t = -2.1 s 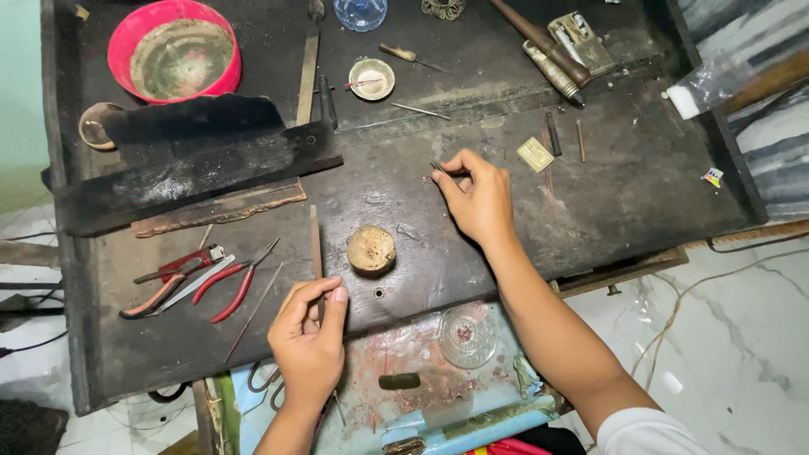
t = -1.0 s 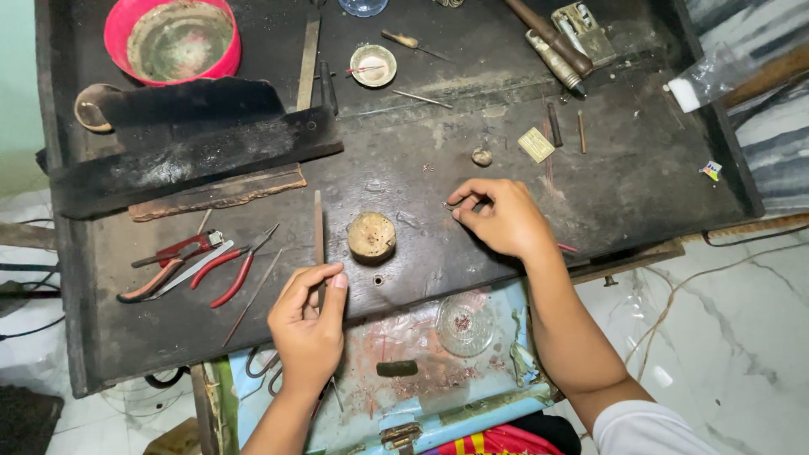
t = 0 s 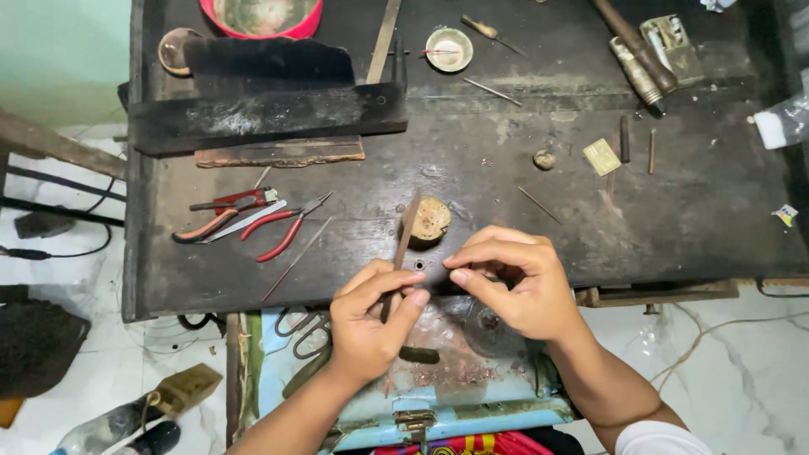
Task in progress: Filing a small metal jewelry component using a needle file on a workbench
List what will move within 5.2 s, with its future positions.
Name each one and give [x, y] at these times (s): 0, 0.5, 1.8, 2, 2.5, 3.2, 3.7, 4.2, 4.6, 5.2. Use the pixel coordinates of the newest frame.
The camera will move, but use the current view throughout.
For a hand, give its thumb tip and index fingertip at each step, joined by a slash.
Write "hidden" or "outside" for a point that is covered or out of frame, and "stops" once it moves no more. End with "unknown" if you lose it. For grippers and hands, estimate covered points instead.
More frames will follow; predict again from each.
flat needle file: [403, 246] [403, 236] [380, 239] [380, 241] [409, 252] [413, 247] [399, 258] [406, 259] [414, 243] [411, 241]
tiny metal jewelry piece: [446, 268] [440, 256] [455, 243] [457, 242] [458, 238] [431, 241] [426, 240] stops
left hand: [423, 293]/[424, 279] [407, 283]/[418, 269] [370, 269]/[367, 238] [372, 270]/[368, 237] [399, 270]/[401, 242] [394, 269]/[408, 245] [381, 290]/[390, 263] [390, 292]/[399, 263] [400, 268]/[414, 241] [396, 266]/[411, 238]
right hand: [452, 273]/[446, 266] [446, 258]/[441, 253] [467, 249]/[457, 242] [467, 247]/[459, 241] [464, 245]/[456, 232] [440, 246]/[433, 242] [435, 246]/[427, 239] stops

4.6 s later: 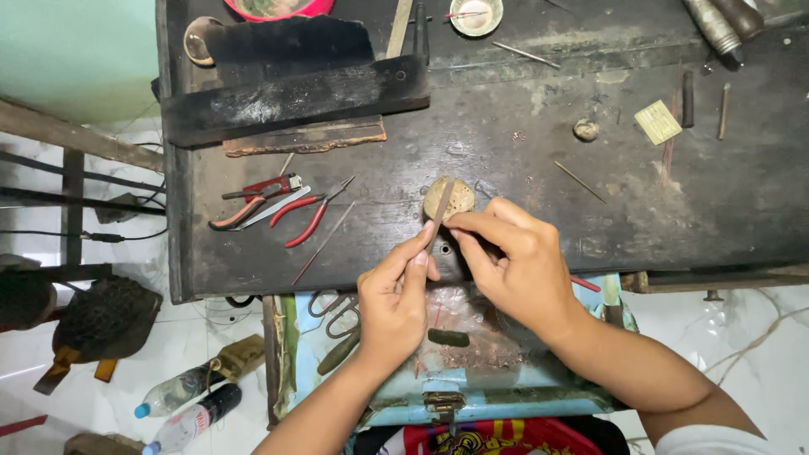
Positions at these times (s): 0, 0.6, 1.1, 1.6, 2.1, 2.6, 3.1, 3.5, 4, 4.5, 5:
thin red-handled tool: [522, 255] [518, 258] [517, 259] [510, 260] [513, 260] [512, 256] [512, 256] [509, 257] [510, 256] [505, 256] [504, 254]
left hand: [421, 254]/[435, 226] [417, 251]/[430, 222] [411, 274]/[422, 245] [410, 259]/[426, 232] [409, 267]/[425, 240] [412, 258]/[428, 231] [405, 272]/[420, 243] [411, 255]/[428, 226] [413, 252]/[431, 226] [405, 263]/[424, 236] [402, 268]/[420, 240]

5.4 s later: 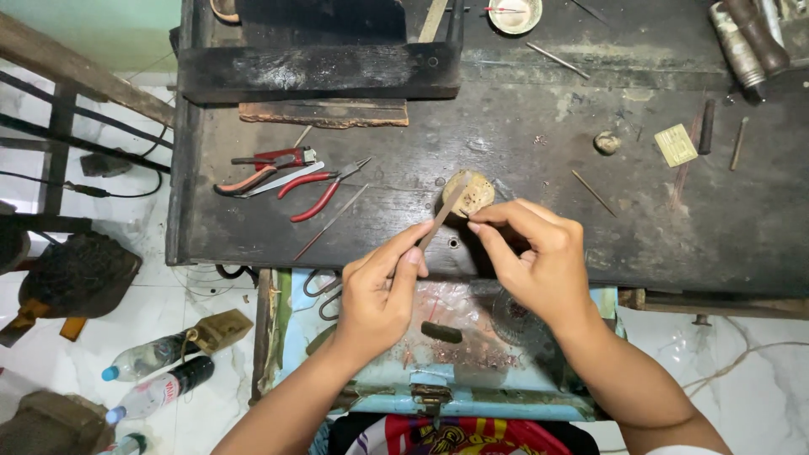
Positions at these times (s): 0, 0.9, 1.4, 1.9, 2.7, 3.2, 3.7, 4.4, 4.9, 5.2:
flat needle file: [437, 222] [450, 208] [444, 212] [436, 235] [443, 201] [437, 205] [446, 231] [404, 193] [419, 207] [422, 200]
thin red-handled tool: [521, 253] [512, 246] [508, 241] [511, 247] [515, 259] [507, 269] [509, 269] [615, 160] [601, 169] [607, 171]
tiny metal jewelry piece: [466, 219] [467, 220] [468, 215] [470, 218] [467, 240] [453, 249] [456, 249] [576, 119] [552, 119] hidden
left hand: [413, 249]/[434, 223] [429, 242]/[448, 219] [418, 241]/[439, 215] [411, 259]/[431, 237] [450, 233]/[457, 211] [438, 243]/[444, 241] [442, 258]/[451, 249] [422, 229]/[424, 216] [427, 232]/[437, 219] [426, 232]/[437, 219]
right hand: [479, 222]/[471, 225] [478, 222]/[472, 222] [481, 224]/[480, 220] [481, 223]/[491, 219] [480, 243]/[498, 245] [463, 251]/[455, 245] [456, 259]/[467, 256] [575, 127]/[578, 129] [559, 130]/[563, 133] [565, 130]/[568, 132]

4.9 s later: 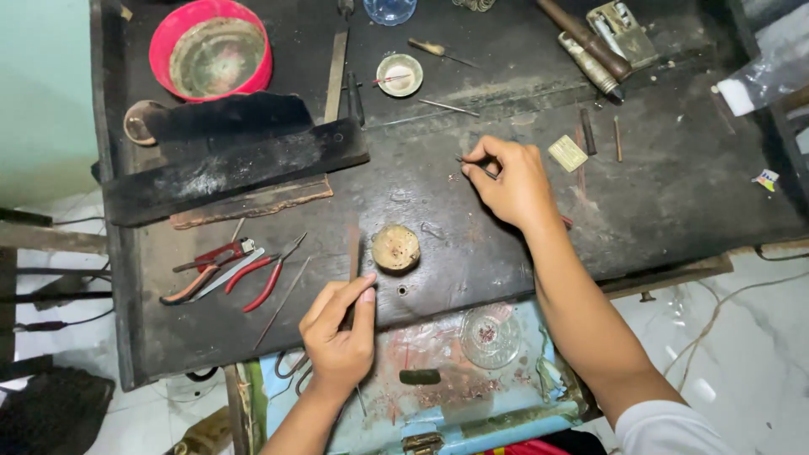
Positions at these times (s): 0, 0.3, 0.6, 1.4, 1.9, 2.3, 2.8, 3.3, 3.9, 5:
flat needle file: [354, 272] [354, 264] [353, 266] [353, 269] [355, 270] [350, 266] [355, 273] [349, 272] [357, 262] [377, 296]
thin red-handled tool: [512, 191] [515, 192] [530, 238] [533, 241] [530, 252] [455, 304] [451, 313] [436, 306] [434, 308] [458, 290]
tiny metal jewelry piece: hidden hidden hidden [472, 217] [466, 219] [390, 289] [390, 293] [386, 295] [386, 296] [395, 274]
left hand: [367, 292]/[373, 278] [366, 292]/[372, 278] [364, 292]/[370, 278] [364, 291]/[374, 279] [378, 298]/[375, 284] [382, 293]/[378, 285] [382, 296]/[379, 289] [372, 293]/[377, 290] [376, 294]/[383, 291] [364, 339]/[371, 305]
right hand: [467, 167]/[470, 169] [471, 166]/[473, 167] [480, 213]/[473, 212] [486, 225]/[476, 213] [474, 227]/[462, 221] [404, 294]/[392, 288] [406, 298]/[393, 289] [395, 298]/[389, 290] [396, 297]/[402, 293] [405, 277]/[397, 270]

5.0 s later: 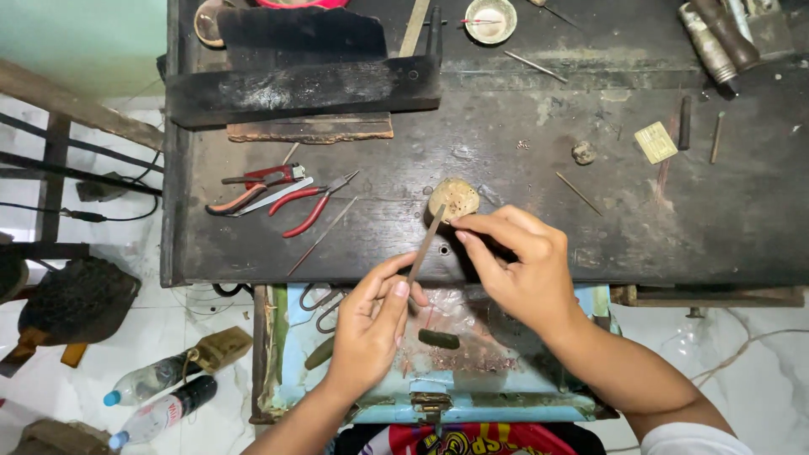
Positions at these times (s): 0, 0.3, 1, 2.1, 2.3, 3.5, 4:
flat needle file: [425, 246] [424, 253] [430, 236] [426, 238] [433, 225] [435, 223] [409, 234]
thin red-handled tool: [516, 257] [517, 258] [521, 256] [513, 257] [515, 257] [506, 254] [489, 244]
left hand: [405, 286]/[415, 255] [402, 290]/[415, 261] [408, 272]/[425, 248] [405, 269]/[423, 243] [414, 250]/[434, 225] [412, 251]/[432, 228] [388, 263]/[402, 236]
right hand: [461, 232]/[455, 223] [462, 232]/[451, 221] [463, 228]/[448, 224] [460, 228]/[447, 228] [460, 228]/[448, 227] [460, 229]/[448, 229] [469, 232]/[470, 231]

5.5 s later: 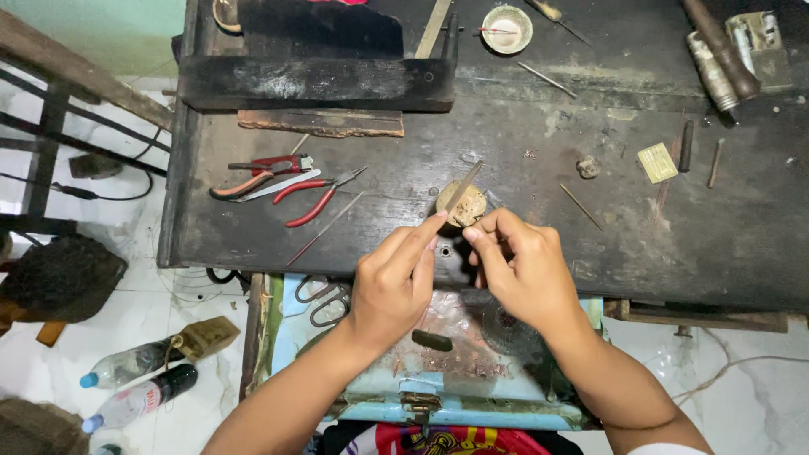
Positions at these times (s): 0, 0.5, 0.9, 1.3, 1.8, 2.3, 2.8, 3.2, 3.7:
flat needle file: [449, 206] [458, 214] [427, 226] [437, 232] [443, 226] [438, 228] [444, 219] [429, 223] [421, 223]
thin red-handled tool: [479, 257] [478, 258] [478, 255] [476, 257] [475, 255] [474, 256] [476, 256] [455, 299] [463, 312]
tiny metal jewelry piece: [463, 226] [463, 224] [462, 225] [460, 229] [458, 229] [459, 230] [462, 227] [438, 258] [435, 263]
left hand: [428, 239]/[447, 219] [434, 245]/[454, 225] [409, 243]/[428, 219] [409, 255]/[431, 233] [413, 248]/[436, 230] [408, 251]/[432, 230] [419, 235]/[442, 213] [433, 267]/[438, 254] [432, 266]/[435, 254]
right hand: [472, 234]/[473, 247] [472, 230]/[470, 253] [469, 232]/[471, 253] [468, 234]/[469, 250] [469, 234]/[470, 253] [468, 235]/[469, 256] [469, 234]/[466, 253] [443, 266]/[435, 290] [443, 270]/[432, 295]

